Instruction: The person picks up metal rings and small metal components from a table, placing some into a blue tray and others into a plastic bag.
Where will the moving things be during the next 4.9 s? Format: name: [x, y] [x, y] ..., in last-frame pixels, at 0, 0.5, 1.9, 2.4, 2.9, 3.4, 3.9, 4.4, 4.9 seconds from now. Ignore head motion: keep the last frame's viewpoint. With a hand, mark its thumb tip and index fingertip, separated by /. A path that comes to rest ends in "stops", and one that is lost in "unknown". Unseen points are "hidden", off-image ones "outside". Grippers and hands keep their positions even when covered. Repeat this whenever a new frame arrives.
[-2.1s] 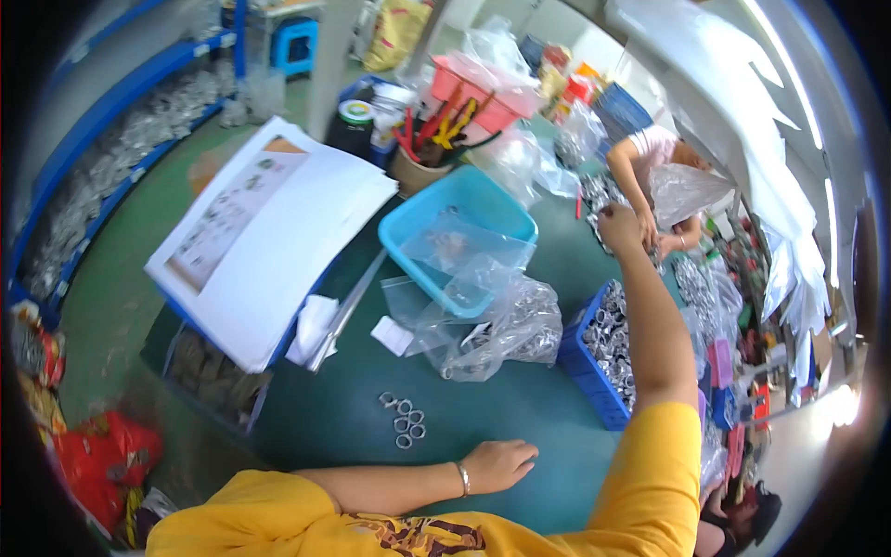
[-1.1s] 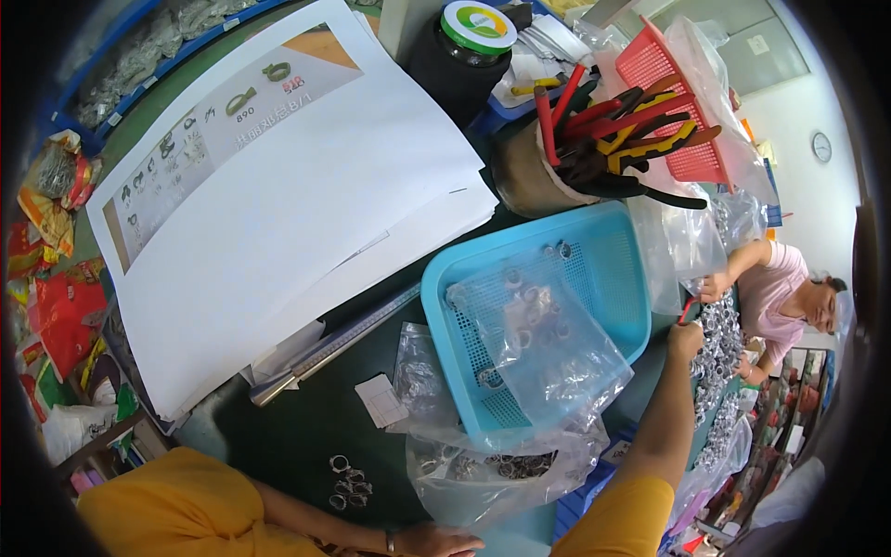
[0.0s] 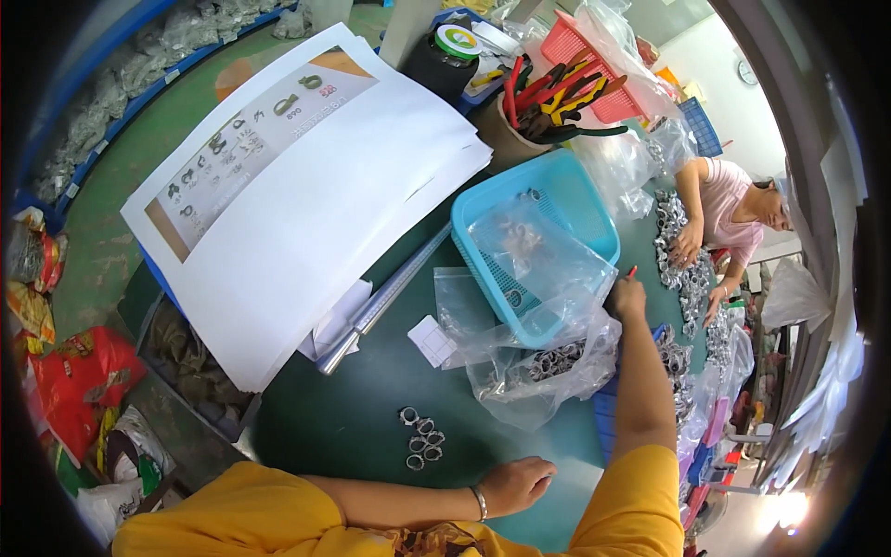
red pencil: [629, 276] [682, 355] outside outside [659, 467] [722, 508] hidden [674, 541] outside
large empty clear plastic bag: hidden hidden [669, 458] [669, 458] [677, 447] [721, 454] [717, 531] [715, 503] [698, 526]
chunky silver ring: hidden hidden hidden hidden [558, 454] [577, 466] stops
left hand: [549, 479]/[552, 472] [542, 475]/[548, 469] outside/[526, 546] [644, 432]/[665, 425] [559, 464]/[571, 457] [579, 471]/[592, 459] [659, 518]/[659, 485] [652, 534]/[647, 523] [706, 458]/[685, 472]
right hand: [621, 282]/[620, 279] [692, 348]/[692, 343] outside outside [655, 458]/[665, 456] [735, 489]/[734, 494] unknown

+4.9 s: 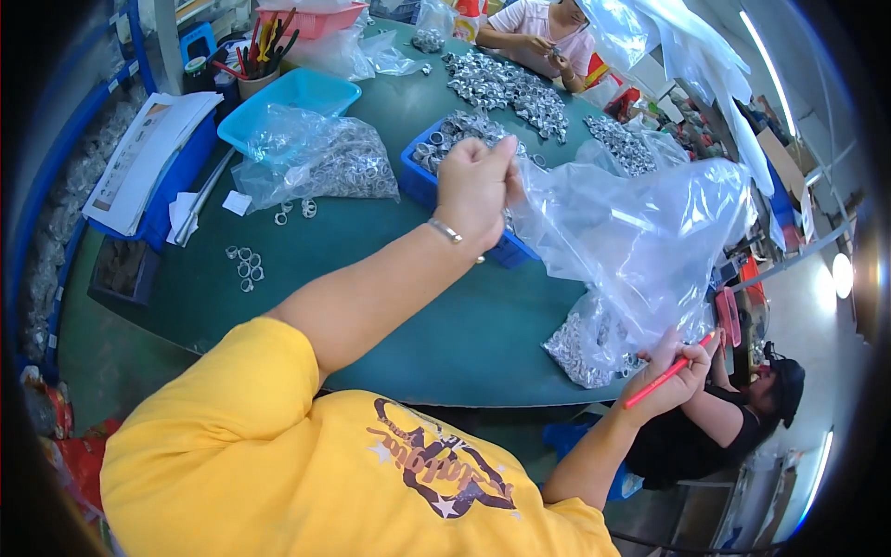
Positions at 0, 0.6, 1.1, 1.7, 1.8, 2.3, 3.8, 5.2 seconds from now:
red pencil: [670, 370] [753, 435] [688, 370] [617, 300] [576, 295] [496, 306] [523, 286] [523, 286]
large empty clear plastic bag: [638, 244] [676, 291] [539, 239] [412, 76] [410, 80] [395, 75] [379, 81] [379, 81]
left hand: [510, 138]/[487, 163] [650, 295]/[675, 269] [481, 304]/[494, 304] [308, 26]/[312, 18] [310, 43]/[312, 41] [301, 82]/[310, 73] [489, 137]/[483, 130] [474, 148]/[475, 128]
right hand: [674, 336]/[680, 355] [776, 385]/[783, 395] [695, 313]/[684, 301] [614, 271]/[610, 276] [566, 276]/[571, 286] [487, 319]/[497, 318] [489, 154]/[508, 140] [511, 164]/[521, 150]

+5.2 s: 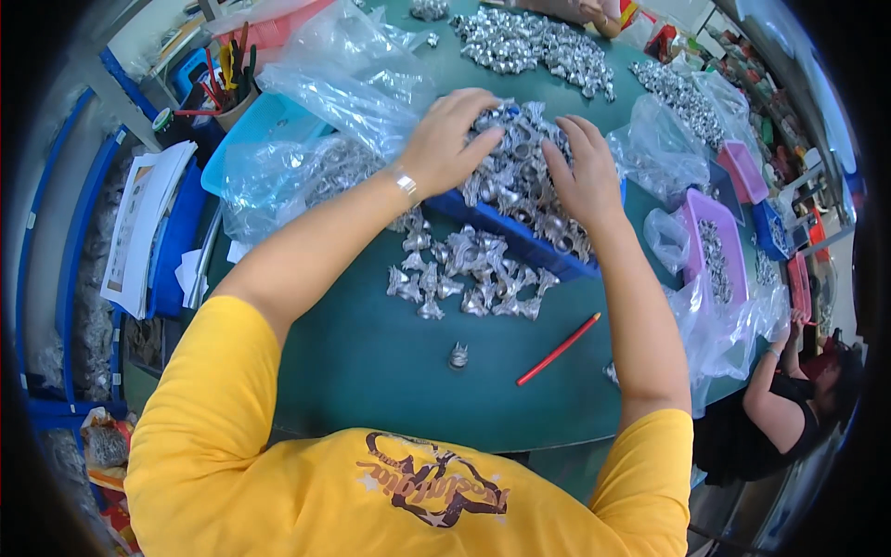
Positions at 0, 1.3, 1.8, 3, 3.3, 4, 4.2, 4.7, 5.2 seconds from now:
handful of silver rings: [518, 146] [482, 199] [468, 278] [484, 215] [454, 283] [553, 213] [564, 205] [545, 205] [538, 207]
left hand: [493, 136]/[489, 108] [469, 207]/[472, 183] [483, 161]/[479, 139] [509, 201]/[505, 191] [472, 273]/[470, 267] [535, 220]/[559, 193] [537, 217]/[558, 196] [552, 192]/[561, 179] [530, 202]/[537, 194]
right hand: [547, 149]/[558, 127] [490, 248]/[482, 235] [557, 222]/[563, 192] [449, 259]/[447, 255] [461, 339]/[440, 330] [560, 220]/[594, 209] [550, 217]/[583, 206] [532, 213]/[556, 185] [556, 218]/[557, 199]

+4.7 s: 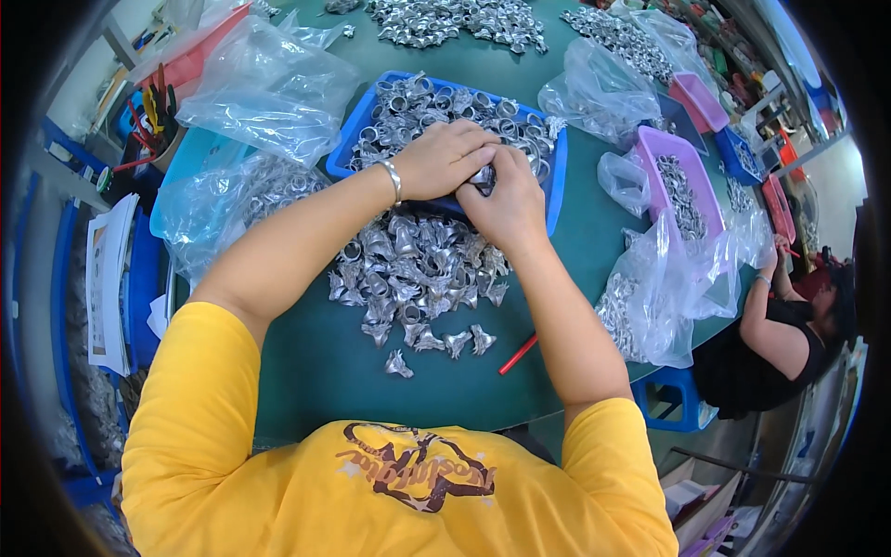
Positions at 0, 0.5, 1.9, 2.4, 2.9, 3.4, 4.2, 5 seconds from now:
handful of silver rings: [483, 173] [475, 176] [471, 179] [402, 279] [411, 286] [424, 154] [404, 238] [414, 285]
left hand: [486, 158]/[494, 142] [461, 174]/[468, 163] [453, 192]/[462, 157] [388, 287]/[392, 271] [407, 164]/[398, 127] [410, 178]/[410, 141] [387, 244]/[394, 235] [234, 91]/[240, 77]
right hand: [468, 184]/[488, 150] [493, 183]/[491, 164] [459, 206]/[490, 181] [420, 305]/[415, 289] [441, 186]/[464, 179] [425, 181]/[450, 158] [425, 263]/[419, 258] [540, 337]/[533, 333]

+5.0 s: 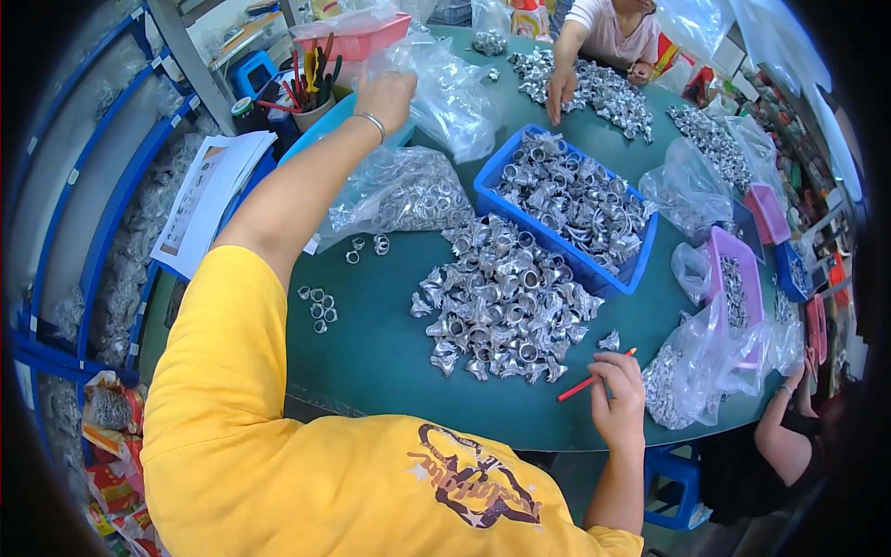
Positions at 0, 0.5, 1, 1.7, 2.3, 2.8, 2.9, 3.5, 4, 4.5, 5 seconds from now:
red pencil: [594, 377] [576, 391] [576, 391] [596, 382] [617, 266] [655, 156] [621, 142] [555, 119] [557, 138] [570, 142] [552, 295]
large empty clear plastic bag: [439, 95] [442, 106] [406, 167] [456, 115] stops
blue tray of metal rings: [568, 205] [568, 205] [568, 205] [568, 205] [574, 205] [580, 191] [574, 191] stops
handful of silver rings: [504, 299] [504, 299] [504, 299] [504, 299] [504, 299] [504, 299] [504, 299] [504, 299] [577, 135] [570, 140] [525, 267]
left hand: [403, 88]/[410, 78] [440, 35]/[438, 33] [389, 158]/[410, 132] [467, 322]/[480, 307] [507, 224]/[500, 210] [542, 179]/[538, 121] [537, 181]/[534, 119] [536, 188]/[554, 156] [534, 188]/[553, 155] [536, 197]/[555, 168] [497, 310]/[528, 269]
right hand: [601, 374]/[597, 368] [466, 140]/[459, 115] [435, 292]/[412, 262] [617, 376]/[620, 369] [599, 284]/[644, 259] [647, 185]/[642, 170] [619, 169]/[611, 150] [556, 143]/[565, 146] [565, 160]/[559, 158] [565, 179]/[555, 175] [560, 309]/[533, 282]

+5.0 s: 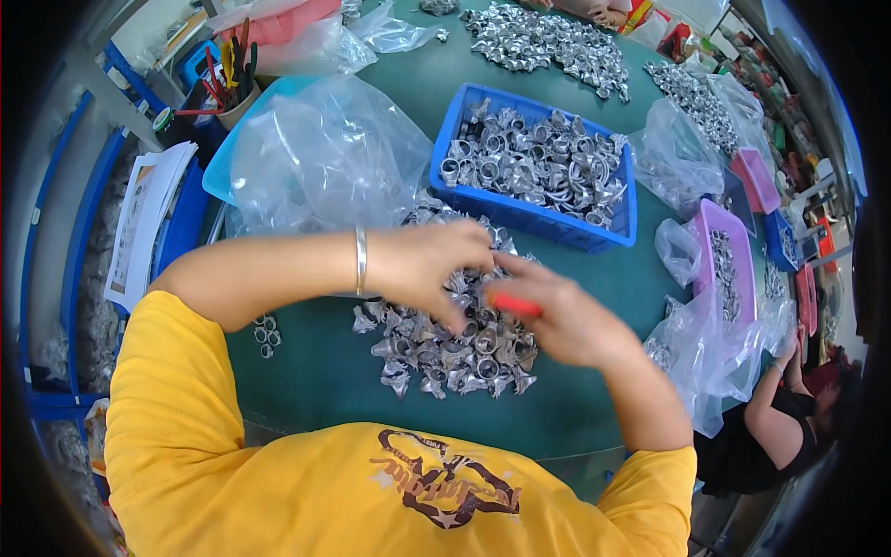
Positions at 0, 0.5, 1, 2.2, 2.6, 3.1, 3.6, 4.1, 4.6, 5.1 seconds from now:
red pencil: [515, 304] [520, 142] [527, 140] [602, 194] [655, 222] [634, 340] [615, 420] [610, 428] [606, 436] [592, 444]
handful of silver rings: [473, 285] [515, 165] [519, 175] [494, 166] [489, 304] stops
curved silver bangle: hidden hidden hidden [553, 209] [622, 195] [576, 308] [555, 381] [537, 381] [523, 391] [514, 403]
left hand: [451, 324]/[485, 272] [506, 180]/[505, 151] [504, 183]/[522, 155] [493, 176]/[507, 159] [494, 293]/[524, 302] [534, 306]/[542, 291] [513, 385]/[532, 376] [494, 398]/[510, 380] [489, 383]/[504, 370] [487, 387]/[501, 380]
right hand: [527, 316]/[491, 289] [523, 164]/[526, 173] [519, 166]/[523, 177] [559, 209]/[559, 194] [633, 200]/[624, 194] [584, 316]/[577, 298] [613, 379]/[576, 367] [558, 405]/[569, 370] [546, 412]/[563, 385] [533, 418]/[549, 403]

